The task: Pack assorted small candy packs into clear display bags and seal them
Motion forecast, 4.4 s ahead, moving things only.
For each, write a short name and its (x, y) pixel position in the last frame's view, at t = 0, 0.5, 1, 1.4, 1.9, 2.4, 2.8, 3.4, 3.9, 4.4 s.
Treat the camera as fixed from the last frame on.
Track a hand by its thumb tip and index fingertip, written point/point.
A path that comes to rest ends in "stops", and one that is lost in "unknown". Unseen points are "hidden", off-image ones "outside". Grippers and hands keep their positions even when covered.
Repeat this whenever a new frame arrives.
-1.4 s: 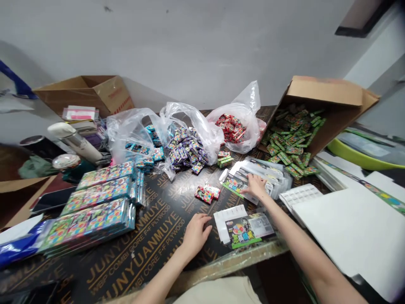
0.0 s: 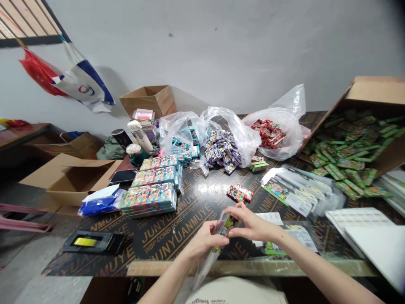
clear display bag with printed card: (214, 247) (220, 235) (214, 225) (226, 212) (227, 231) (230, 232) (230, 235) (231, 235) (206, 214) (211, 228)
left hand: (230, 242)/(233, 232) (219, 215)/(221, 212) (213, 205)/(215, 210) (222, 217)/(221, 208) (216, 205)/(221, 208) (224, 212)/(226, 208) (229, 214)/(229, 215) (227, 229)/(231, 221) (184, 207)/(182, 204) (205, 212)/(206, 212)
right hand: (231, 237)/(223, 218) (226, 215)/(220, 204) (224, 227)/(217, 222) (229, 222)/(226, 210) (234, 204)/(232, 199) (238, 207)/(236, 204) (241, 215)/(236, 211) (244, 223)/(238, 216) (224, 218)/(221, 214) (196, 160)/(192, 156)

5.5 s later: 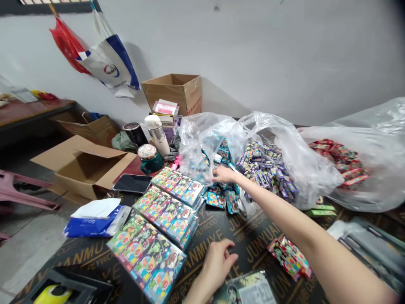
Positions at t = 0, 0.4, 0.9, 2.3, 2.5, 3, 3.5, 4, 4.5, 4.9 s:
clear display bag with printed card: (247, 291) (247, 291) (247, 291) (241, 290) (244, 296) outside (236, 297) outside outside outside
blue candy pack: hidden (226, 217) (226, 226) outside outside outside outside hidden hidden hidden
purple candy pack: hidden hidden hidden hidden hidden hidden hidden (287, 207) (275, 281) outside
stack of filled candy bags: (147, 255) (147, 255) (146, 265) (167, 254) stops
left hand: (237, 258)/(238, 250) (240, 280)/(242, 261) (147, 280)/(143, 267) outside/(273, 289) outside/(274, 299) outside outside/(255, 292) outside outside outside/(256, 302)
right hand: (211, 179)/(213, 177) (232, 202)/(227, 200) (234, 245)/(219, 216) outside outside outside outside (280, 216)/(288, 198) outside/(269, 255) outside/(280, 287)

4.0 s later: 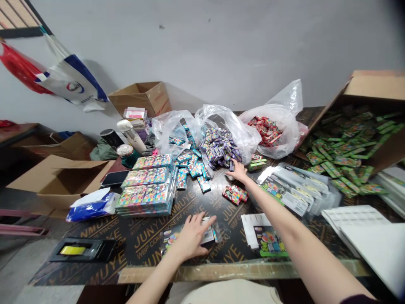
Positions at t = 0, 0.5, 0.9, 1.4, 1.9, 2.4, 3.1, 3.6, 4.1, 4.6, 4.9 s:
clear display bag with printed card: (190, 236) (188, 238) (185, 237) (188, 232) (194, 232) (192, 235) (193, 229) (191, 227) (190, 229) (203, 224) (205, 218)
purple candy pack: (231, 165) (218, 203) (224, 217) (221, 216) (217, 231) (215, 234) (211, 223) hidden hidden hidden hidden
red candy pack: (232, 195) (232, 195) (232, 195) (232, 195) (232, 195) (232, 195) (232, 195) (227, 193) (222, 217) (223, 221) hidden
left hand: (204, 251)/(214, 218) (206, 249)/(215, 223) (200, 247)/(201, 210) (203, 243)/(201, 206) (204, 246)/(204, 208) (202, 251)/(199, 210) (204, 244)/(194, 203) (215, 224)/(208, 201) (215, 220)/(213, 211) (206, 240)/(204, 203) (210, 230)/(204, 197)
right hand: (227, 172)/(232, 160) (219, 218)/(214, 192) (233, 227)/(220, 205) (225, 228)/(221, 204) (224, 245)/(216, 214) (218, 251)/(214, 214) (216, 246)/(219, 214) (231, 197)/(229, 189) (227, 231)/(223, 204) (226, 239)/(222, 207) (228, 221)/(228, 201)

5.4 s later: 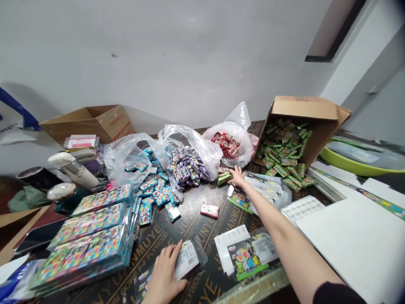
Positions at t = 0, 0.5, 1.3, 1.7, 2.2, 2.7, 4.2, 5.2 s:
clear display bag with printed card: (174, 266) (165, 274) (150, 298) (156, 285) (148, 297) (148, 295) (163, 269) (179, 267)
green candy pack: (225, 177) (223, 202) (183, 248) (193, 249) (185, 254) (184, 288) (191, 270) (173, 237)
green candy pack: hidden (230, 194) (219, 208) stops
left hand: (179, 281)/(182, 243) (175, 284)/(177, 245) (187, 254)/(185, 244) (182, 270)/(177, 249) (186, 261)/(187, 253) (187, 279)/(186, 247) (162, 296)/(158, 239) unknown
right hand: (228, 181)/(227, 170) (225, 195)/(227, 194) (200, 263)/(198, 223) (197, 261)/(196, 228) (188, 276)/(187, 233) outside/(181, 256) (205, 280)/(184, 235) (190, 228)/(193, 214)

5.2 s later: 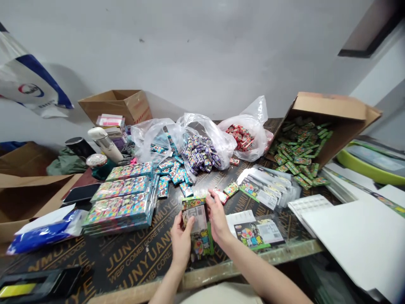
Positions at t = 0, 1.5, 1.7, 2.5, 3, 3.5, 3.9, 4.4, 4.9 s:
clear display bag with printed card: (197, 226) (208, 234) (209, 235) (211, 234) (210, 235) (208, 238) (201, 231) (190, 229) (203, 232)
right hand: (208, 198)/(209, 190) (217, 207)/(213, 207) (214, 207)/(212, 205) (227, 212)/(228, 212) (226, 205)/(228, 208) (204, 211)/(210, 212) (220, 201)/(220, 199) (233, 214)/(232, 215) (218, 203)/(216, 192)

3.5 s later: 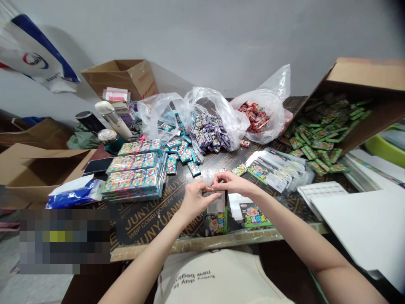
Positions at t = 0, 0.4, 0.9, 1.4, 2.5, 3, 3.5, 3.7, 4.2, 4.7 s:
clear display bag with printed card: (216, 212) (208, 205) (196, 203) (211, 206) (201, 218) (200, 212) (137, 218) (129, 216) stops
clear display bag with printed card: (266, 177) (266, 177) (266, 177) (266, 177) (266, 177) (266, 177) (266, 179) (268, 173) (205, 197) (203, 216)
left hand: (216, 193)/(212, 195) (202, 191)/(202, 183) (207, 222)/(215, 201) (206, 198)/(203, 184) (201, 199)/(201, 200) (196, 206)/(193, 197) (154, 224)/(161, 214) (148, 226)/(157, 217) (197, 187)/(217, 185) (207, 211)/(214, 196)
right hand: (212, 188)/(217, 189) (227, 180)/(227, 178) (238, 193)/(237, 194) (225, 181)/(225, 171) (198, 192)/(206, 193) (214, 180)/(215, 170) (261, 175)/(270, 170) (267, 165)/(270, 167) (210, 186)/(218, 173) (210, 201)/(217, 195)

